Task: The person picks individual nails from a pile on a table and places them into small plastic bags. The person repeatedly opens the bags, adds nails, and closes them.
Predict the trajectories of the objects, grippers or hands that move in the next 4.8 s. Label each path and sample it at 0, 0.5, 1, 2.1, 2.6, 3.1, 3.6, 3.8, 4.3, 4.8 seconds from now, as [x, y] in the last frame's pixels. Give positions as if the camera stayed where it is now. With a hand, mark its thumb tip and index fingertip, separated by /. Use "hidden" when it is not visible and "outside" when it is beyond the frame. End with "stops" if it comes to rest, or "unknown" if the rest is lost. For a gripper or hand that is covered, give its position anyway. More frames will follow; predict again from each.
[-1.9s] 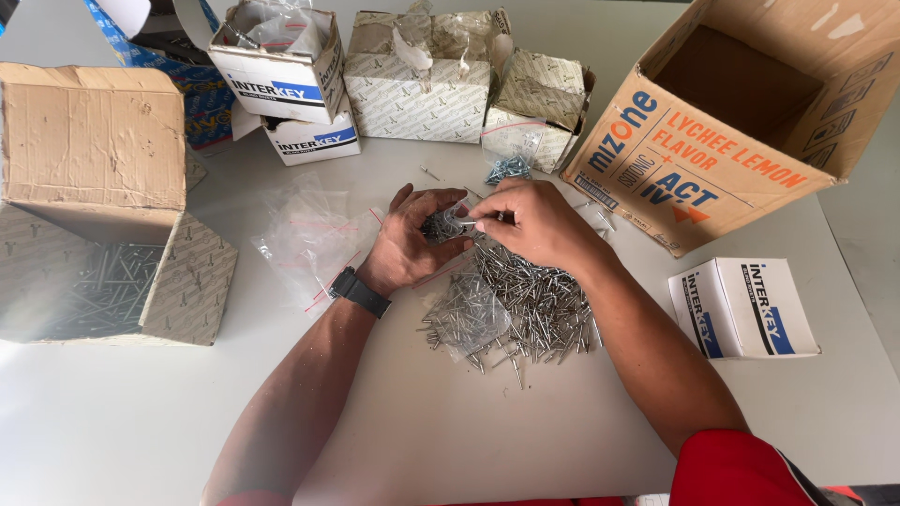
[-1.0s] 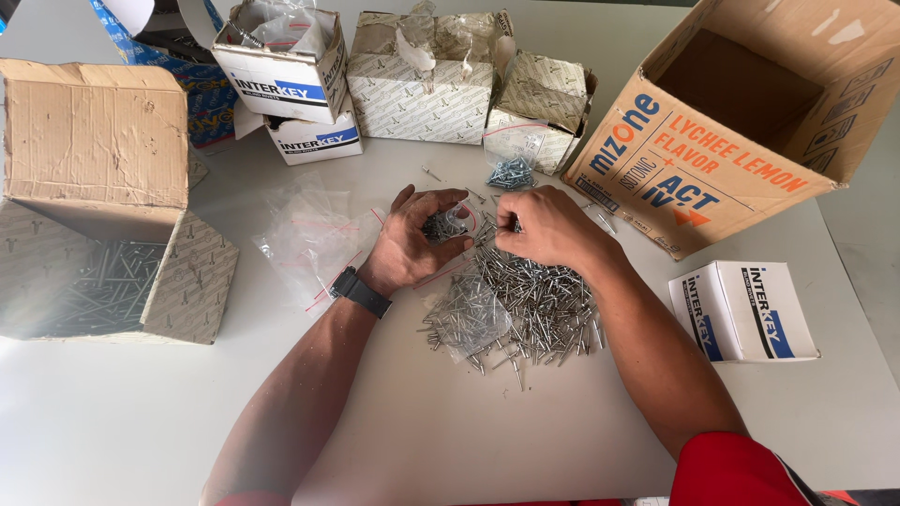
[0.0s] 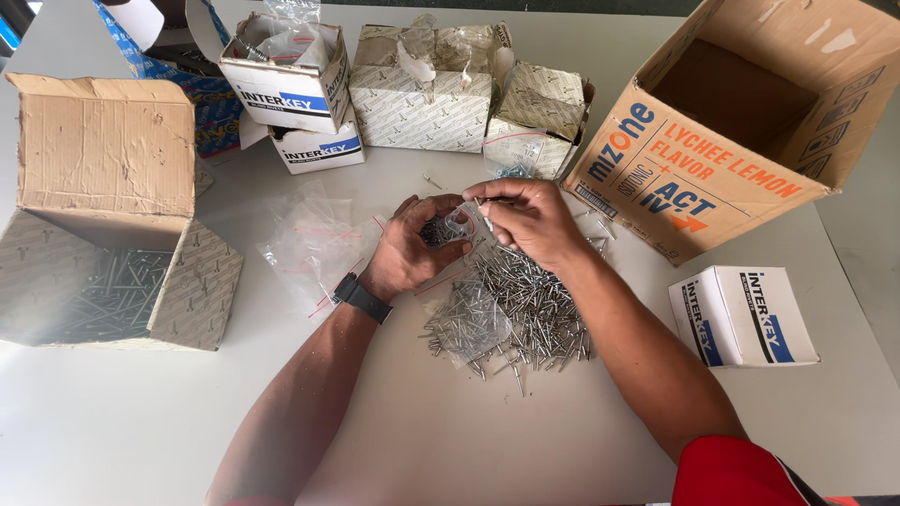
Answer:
small zip bag full of nails: [453, 228] [450, 229] [445, 224] [460, 212] [459, 187] [456, 202] [453, 219] [454, 221] [451, 220] [451, 228]
left hand: [475, 242]/[465, 200] [473, 244]/[463, 204] [468, 240]/[449, 210] [435, 201]/[436, 198] [460, 219]/[452, 199] [455, 214]/[445, 206] [443, 209]/[444, 206] [444, 210]/[444, 209] [439, 206]/[439, 208] [433, 208]/[434, 200]
right hand: [483, 213]/[469, 194] [472, 220]/[472, 206] [477, 221]/[473, 219] [459, 227]/[460, 197] [461, 224]/[464, 202] [458, 236]/[451, 189] [474, 209]/[470, 202] [468, 211]/[466, 208] [472, 206]/[472, 206] [468, 208]/[467, 190]

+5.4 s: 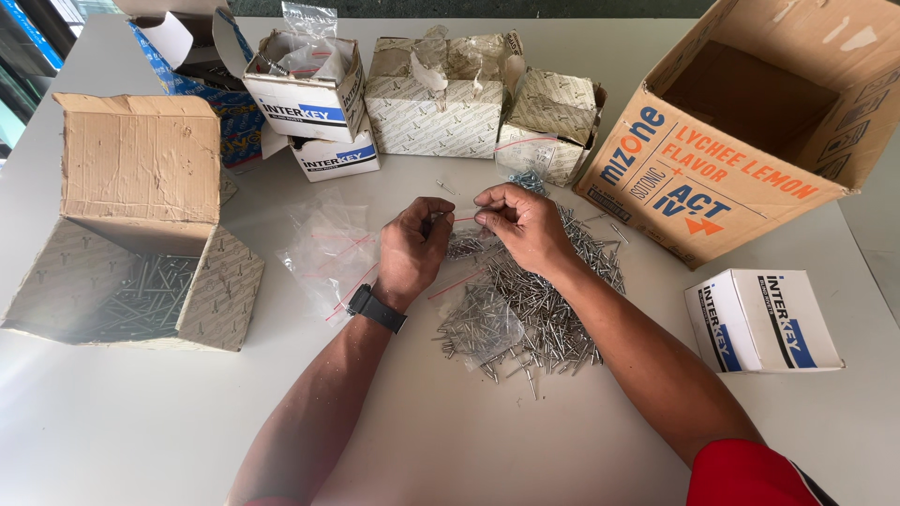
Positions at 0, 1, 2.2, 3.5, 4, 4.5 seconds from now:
small zip bag full of nails: [465, 238] [473, 237] [763, 78] hidden hidden hidden
small clear zip bag: [482, 325] [482, 325] [482, 325] [482, 325] [473, 327] [473, 277]
left hand: [445, 218]/[451, 210] [456, 214]/[458, 219] [475, 235]/[470, 219] [482, 203]/[474, 201] [444, 221]/[447, 228] [442, 209]/[439, 202]
right hand: [480, 217]/[478, 203] [468, 255]/[466, 222] [766, 99]/[774, 101] [572, 235]/[564, 234] [458, 297]/[457, 281] [484, 248]/[489, 245]

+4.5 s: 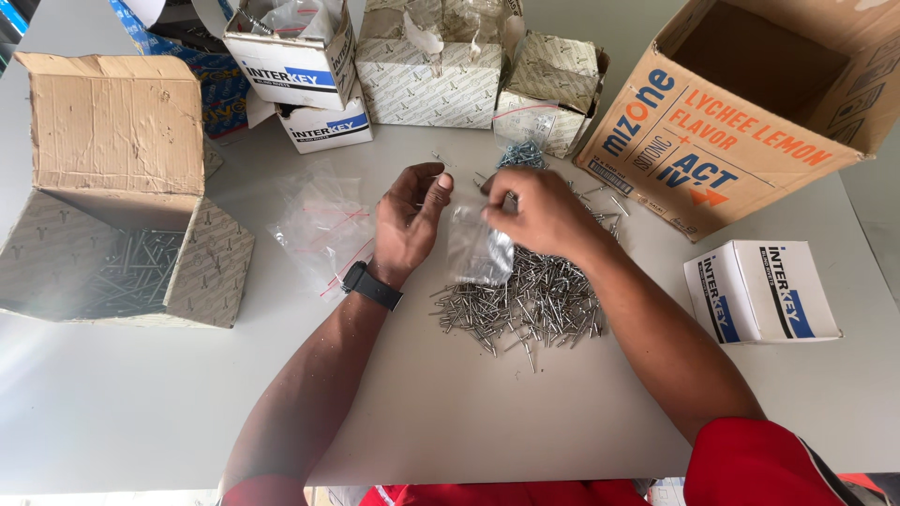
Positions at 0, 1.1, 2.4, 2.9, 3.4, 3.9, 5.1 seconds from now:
small clear zip bag: [480, 246] [473, 209] [470, 216] [473, 218] [467, 212] [469, 211] [480, 207]
pile of silver nails: [534, 284] [534, 284] [534, 284] [526, 263] [537, 244] [535, 252] [535, 252]
left hand: [447, 175]/[443, 169] [489, 224]/[468, 170] [490, 232]/[481, 177] [497, 232]/[481, 172] [492, 227]/[474, 167] [492, 228]/[473, 168] [502, 224]/[488, 168]
right hand: [490, 216]/[495, 213] [480, 187]/[485, 186] [522, 241]/[521, 200] [510, 289]/[518, 218] [476, 388]/[446, 321] [599, 274]/[600, 245] [615, 253]/[622, 241]

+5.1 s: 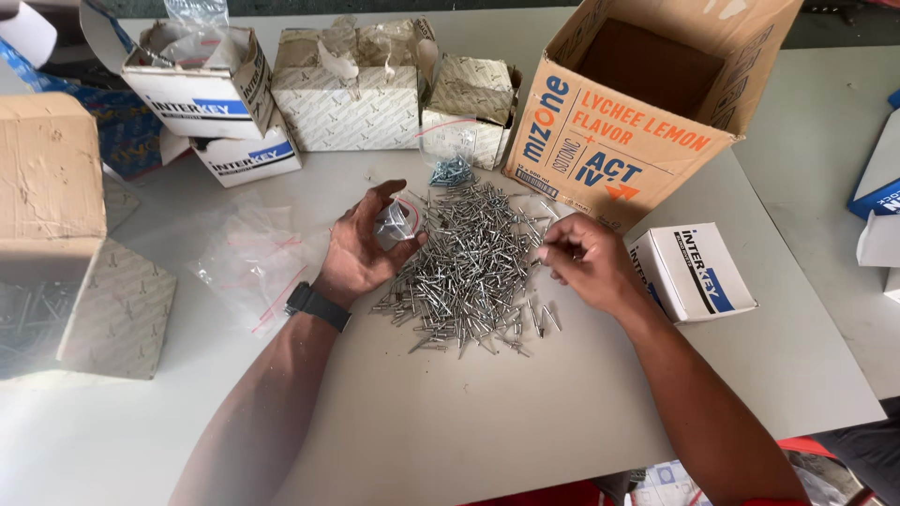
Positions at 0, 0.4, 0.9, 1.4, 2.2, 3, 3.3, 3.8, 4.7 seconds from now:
small handful of nails: hidden hidden [562, 243] [562, 258] [566, 272] [557, 267] [553, 254] [549, 264] [545, 268]
left hand: [428, 237]/[405, 184] [426, 238]/[408, 184] [424, 247]/[402, 191] [425, 247]/[403, 189] [428, 250]/[409, 193] stops
right hand: [544, 254]/[549, 241] [535, 260]/[532, 259] [556, 235]/[553, 230] [545, 266]/[552, 260] [535, 290]/[538, 284] [547, 253]/[544, 255] [541, 262]/[532, 254] [542, 269]/[540, 262] [524, 274]/[522, 267]

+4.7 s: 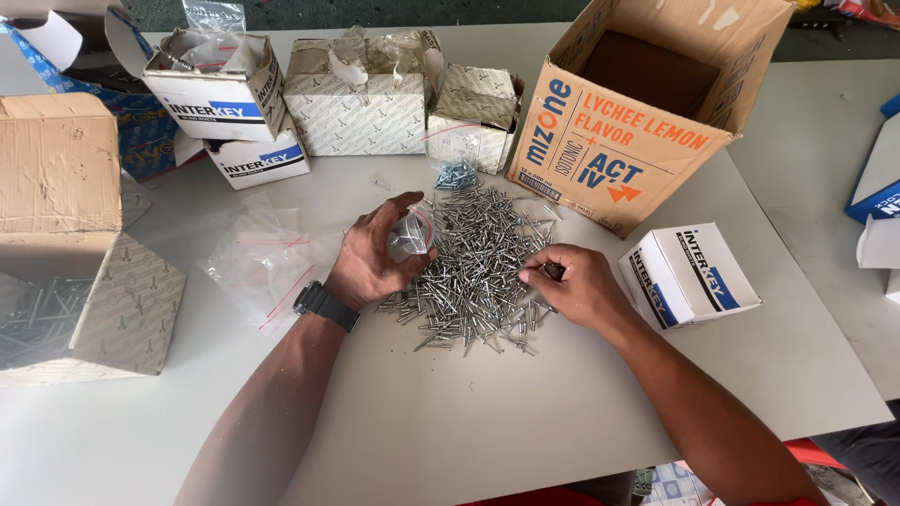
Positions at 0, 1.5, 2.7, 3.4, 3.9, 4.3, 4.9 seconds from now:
small handful of nails: [550, 271] [557, 272] [523, 288] [546, 269] [542, 278] [541, 239] [527, 217]
right hand: [529, 277]/[527, 270] [552, 248]/[535, 252] [504, 296]/[505, 288] [529, 283]/[521, 272] [521, 288]/[522, 289] [522, 248]/[520, 232] [510, 203]/[512, 205]

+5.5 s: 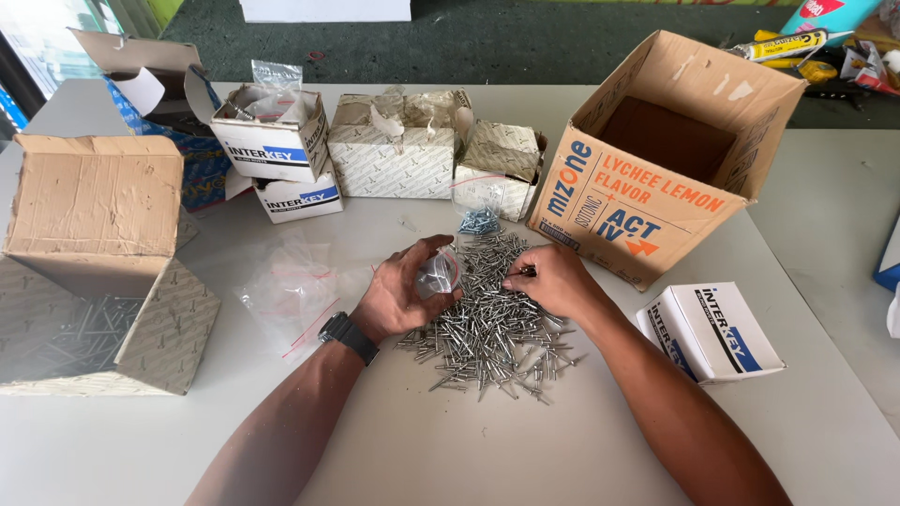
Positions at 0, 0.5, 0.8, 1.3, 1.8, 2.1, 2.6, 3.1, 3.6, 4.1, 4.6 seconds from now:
small handful of nails: [525, 271] [539, 267] [542, 276] [468, 265] [479, 234] [465, 246] [443, 271] [435, 278] [429, 281] [429, 280] [421, 274]
left hand: [461, 297]/[454, 238] [462, 299]/[455, 239] [464, 303]/[456, 241] [457, 301]/[445, 242] [461, 298]/[447, 245] [463, 299]/[446, 252] [462, 295]/[442, 252] [462, 295]/[439, 257] [459, 294]/[439, 247] [459, 296]/[439, 250] [452, 287]/[429, 239]
right hand: [510, 291]/[512, 287] [519, 283]/[530, 288] [526, 262]/[523, 255] [457, 265]/[445, 267] [488, 195]/[468, 205] [483, 201]/[462, 201] [478, 212]/[461, 207] [455, 239]/[450, 229] [449, 248]/[440, 237] [464, 242]/[458, 238] [461, 263]/[461, 260]

